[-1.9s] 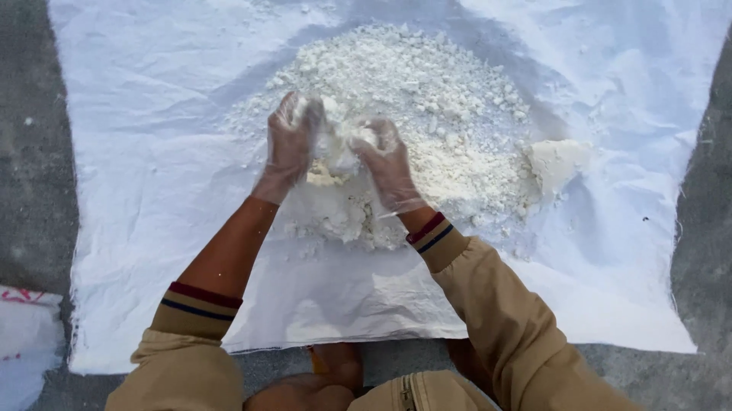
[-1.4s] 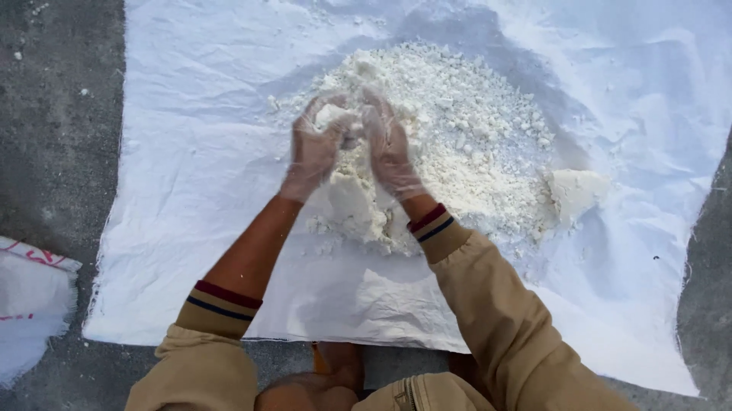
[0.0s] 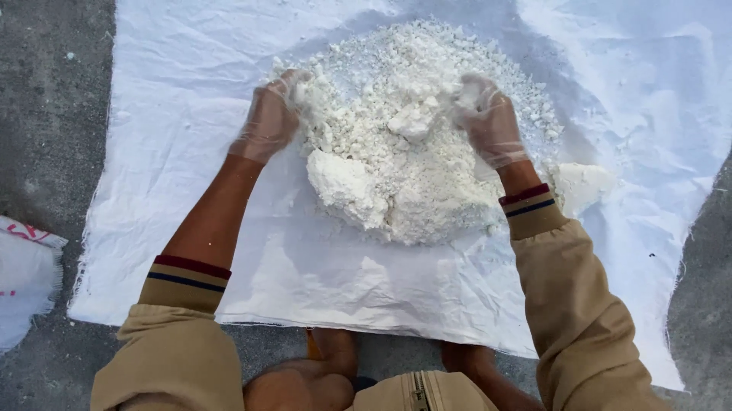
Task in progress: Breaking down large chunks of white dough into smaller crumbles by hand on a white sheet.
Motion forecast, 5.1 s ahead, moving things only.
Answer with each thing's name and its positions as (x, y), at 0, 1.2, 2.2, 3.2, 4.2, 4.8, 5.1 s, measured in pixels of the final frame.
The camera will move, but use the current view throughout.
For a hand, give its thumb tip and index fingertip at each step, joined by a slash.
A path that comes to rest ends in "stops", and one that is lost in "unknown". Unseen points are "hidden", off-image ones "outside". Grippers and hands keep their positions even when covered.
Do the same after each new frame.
pile of white dough crumbles: (412, 114) (414, 108) (429, 111) (429, 111) (416, 112) stops
small white dough chunk: (412, 121) (416, 130) (395, 111) (385, 118) hidden hidden hidden
left hand: (303, 108)/(309, 76) (307, 125)/(301, 116) (377, 97)/(377, 117) (375, 123)/(370, 112) (309, 74)/(305, 85) (327, 88)/(318, 37) (386, 98)/(380, 48)
right hand: (448, 106)/(457, 77) (412, 149)/(428, 123) (415, 104)/(405, 115) (380, 126)/(390, 107) (431, 106)/(452, 116) (427, 107)/(436, 125) (444, 67)/(465, 31)

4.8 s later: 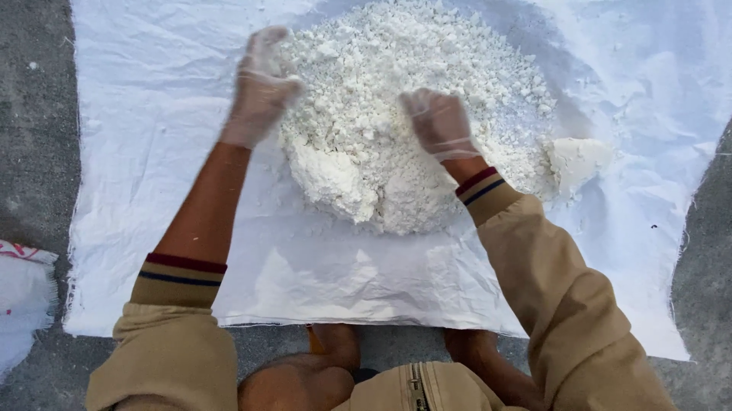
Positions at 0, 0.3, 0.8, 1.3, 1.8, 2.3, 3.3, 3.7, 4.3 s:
pile of white dough crumbles: (400, 97) (400, 95) (394, 94) (387, 91) (384, 95) (398, 88) (389, 96) (398, 91) (400, 95)
left hand: (302, 83)/(287, 29) (366, 88)/(355, 36) (301, 76)/(293, 76) (280, 62)/(282, 77) (259, 101)/(242, 71) (303, 122)/(306, 104) (271, 98)/(260, 79) (300, 100)/(284, 60) (286, 122)/(281, 107)
right hand: (409, 94)/(420, 112) (424, 51)/(442, 11) (423, 84)/(428, 90) (407, 45)/(422, 47) (391, 18)/(388, 7) (382, 161)/(378, 147) (373, 75)/(366, 57) (362, 142)/(360, 122) (387, 139)/(403, 113)

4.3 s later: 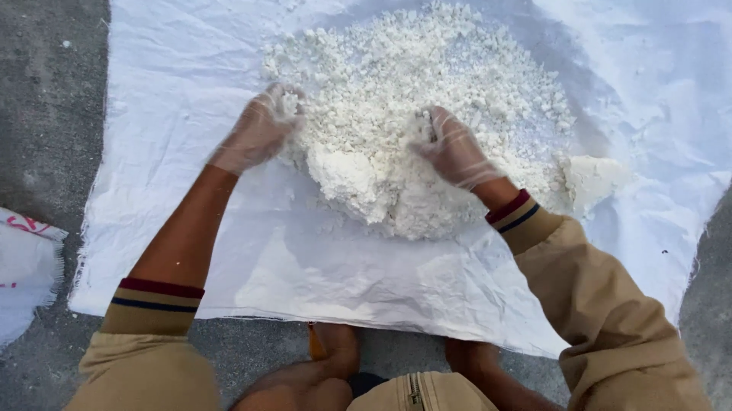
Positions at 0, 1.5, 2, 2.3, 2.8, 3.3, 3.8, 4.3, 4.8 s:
pile of white dough crumbles: (423, 103) (451, 112) stops
small white dough chunk: hidden (335, 128) (343, 108) (313, 93) hidden hidden hidden hidden hidden
left hand: (305, 121)/(300, 105) (365, 153)/(327, 85) (330, 93)/(324, 92) (315, 82)/(296, 45) (350, 110)/(348, 74) (351, 66)/(388, 60) (316, 48)/(364, 27) (263, 49)/(338, 38) (383, 160)/(391, 123)
right hand: (405, 145)/(424, 120) (341, 130)/(341, 111) (353, 106)/(365, 104) (332, 86)/(327, 50) (331, 69)/(351, 24) (386, 59)/(375, 22) (339, 83)/(368, 18) (326, 85)/(318, 47) (391, 168)/(397, 127)

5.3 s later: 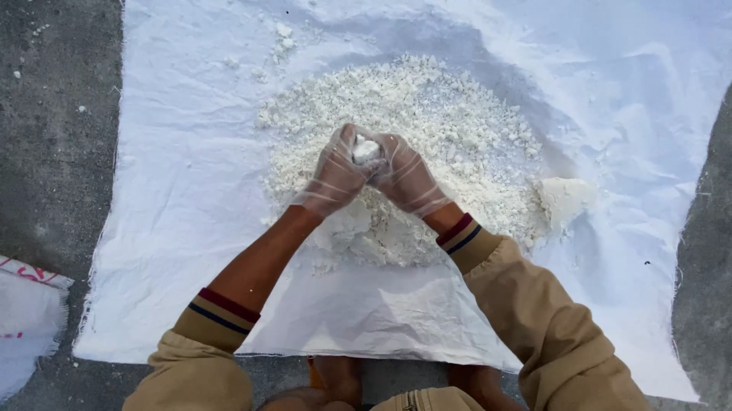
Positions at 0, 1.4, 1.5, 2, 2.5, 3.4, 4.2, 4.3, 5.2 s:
pile of white dough crumbles: (417, 137) (405, 138) (399, 136) (382, 142) (382, 146) (370, 141) (377, 139) (374, 140) (404, 134)
small white dough chunk: (366, 151) (279, 151) (277, 154) (250, 158) (236, 164) (228, 153) hidden hidden hidden
left hand: (380, 155)/(362, 136) (300, 173)/(285, 152) (296, 168)/(285, 145) (279, 159)/(265, 147) (256, 153)/(258, 149) (251, 158)/(238, 138) (291, 152)/(285, 128) (284, 149)/(290, 144) (303, 109)/(300, 93)
right hand: (353, 175)/(366, 145) (363, 178)/(352, 163) (364, 170)/(352, 164) (448, 125)/(450, 111) (457, 121)/(457, 119) (387, 131)/(397, 133) (315, 101)/(309, 98) (320, 101)/(335, 110) (429, 141)/(430, 143)

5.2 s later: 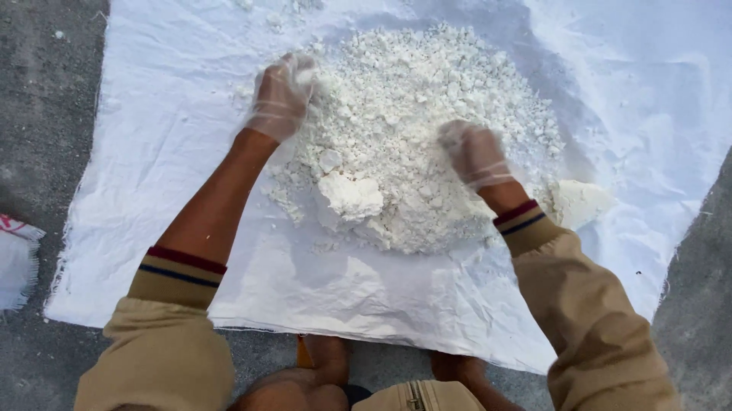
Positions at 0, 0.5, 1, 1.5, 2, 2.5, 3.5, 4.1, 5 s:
pile of white dough crumbles: (417, 128) (414, 130) (415, 123) (402, 127) (405, 131) (399, 137) (400, 133) (410, 140) (410, 140)
large white dough chunk: (351, 198) (351, 198) (351, 198) (351, 198) (351, 198) (351, 198) (318, 197) (349, 158) (331, 106)
left hand: (311, 85)/(310, 66) outside/(304, 6) (302, 117)/(296, 120) (287, 233)/(295, 201) (272, 175)/(260, 156) (294, 154)/(283, 141) (261, 177)/(258, 174) (316, 230)/(309, 159) (344, 85)/(344, 62)
right hand: (442, 139)/(442, 141) (481, 129)/(483, 152) (344, 58)/(325, 43) (322, 213)/(330, 176) (318, 131)/(313, 105) (357, 162)/(364, 128) (311, 202)/(326, 167) (347, 156)/(353, 125) (344, 118)/(375, 100)

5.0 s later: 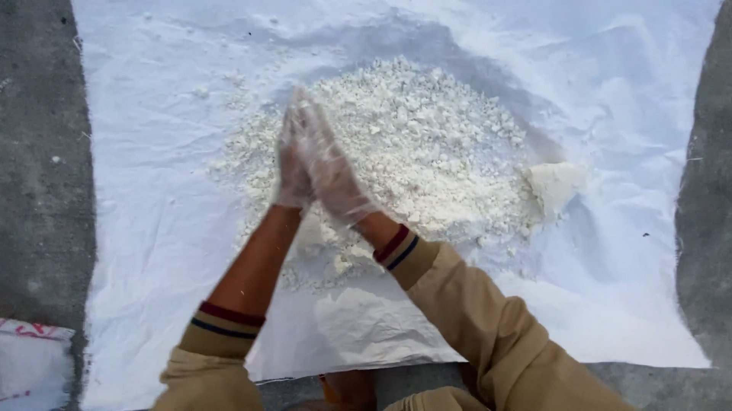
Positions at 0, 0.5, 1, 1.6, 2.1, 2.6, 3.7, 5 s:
large white dough chunk: (302, 143) (332, 163) hidden hidden hidden hidden hidden hidden
small white dough chunk: hidden hidden hidden hidden (292, 197) (330, 205) (296, 174) (307, 191)
left hand: (305, 122)/(303, 103) (323, 137)/(349, 123) (304, 122)/(315, 104) (319, 230)/(311, 211) (264, 180)/(260, 173) (352, 221)/(329, 174) (295, 149)/(290, 125) (277, 160)/(308, 145)
right hand: (313, 150)/(341, 128) (320, 114)/(335, 76) (306, 141)/(312, 92) (304, 175)/(307, 151) (288, 217)/(292, 187) (326, 204)/(328, 178) (283, 150)/(288, 120) (307, 132)/(293, 114)

